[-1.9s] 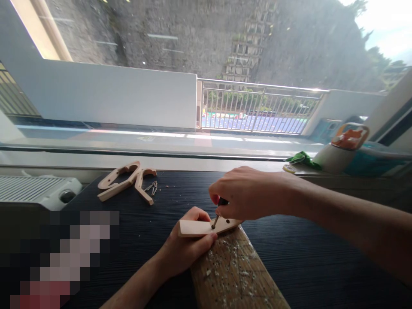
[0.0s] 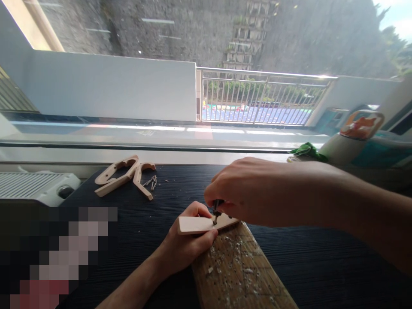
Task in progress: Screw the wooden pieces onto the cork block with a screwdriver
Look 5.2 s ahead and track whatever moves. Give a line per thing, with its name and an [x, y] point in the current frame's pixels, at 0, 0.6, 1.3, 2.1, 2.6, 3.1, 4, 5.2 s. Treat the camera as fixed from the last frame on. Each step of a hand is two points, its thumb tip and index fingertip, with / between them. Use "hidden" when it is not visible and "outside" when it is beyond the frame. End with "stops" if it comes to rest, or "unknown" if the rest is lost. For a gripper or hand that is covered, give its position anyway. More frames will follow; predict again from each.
black-handled screwdriver: [218, 207] [220, 203] [218, 200] [218, 197] [225, 207] [229, 217] [200, 178] [193, 193]
hook-shaped wooden piece: [207, 224] [208, 223] [209, 223] [211, 222] [206, 227] [197, 207] [185, 178] [183, 188]
cork block: [237, 269] [240, 270] [238, 270] [239, 270] [243, 273] [221, 219] [196, 157] [195, 166]
left hand: [216, 229]/[210, 221] [216, 231]/[210, 224] [215, 230]/[210, 222] [215, 231]/[210, 223] [216, 249]/[212, 224] unknown
right hand: [230, 206]/[227, 215] [226, 205]/[228, 211] [220, 197]/[224, 201] [216, 192]/[222, 194] [226, 206]/[227, 209] [230, 215]/[231, 220] [207, 182]/[199, 180] [206, 201]/[192, 196]

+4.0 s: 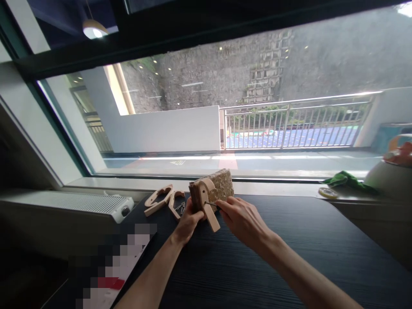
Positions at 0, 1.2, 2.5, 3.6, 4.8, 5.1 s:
black-handled screwdriver: [218, 205] [213, 218] [221, 221] [222, 217] [217, 218] [219, 219]
hook-shaped wooden piece: [207, 204] [205, 213] stops
right hand: [224, 208]/[218, 207] [223, 226]/[213, 221] [219, 223]/[218, 218] [221, 220]/[220, 216] [221, 223]/[221, 226] [219, 222]/[221, 222]

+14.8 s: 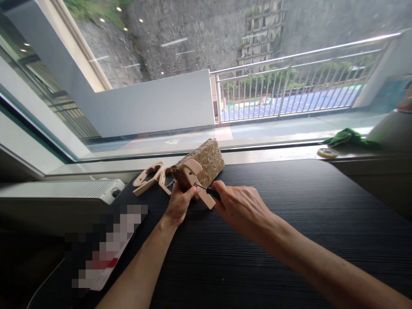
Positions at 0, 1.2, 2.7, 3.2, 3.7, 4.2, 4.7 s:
right hand: [219, 197]/[220, 197] [215, 195]/[217, 198] [215, 193]/[219, 196] [213, 192]/[216, 206] [215, 195]/[219, 201] [214, 195]/[217, 197] [217, 193]/[221, 199]

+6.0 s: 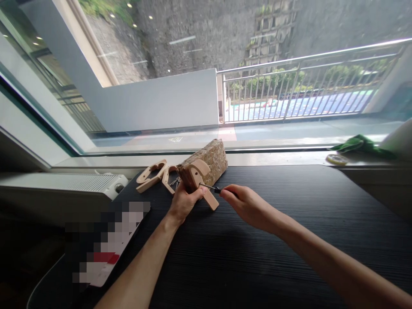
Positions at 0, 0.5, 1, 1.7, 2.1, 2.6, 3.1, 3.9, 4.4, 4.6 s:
right hand: [223, 191]/[222, 199] [222, 198]/[223, 200] [223, 197]/[222, 188] [223, 189]/[224, 192] [229, 195]/[224, 192] [227, 194]/[227, 197] [229, 193]/[227, 192] [226, 196]/[222, 192] [228, 199]/[224, 190] [229, 196]/[222, 191]

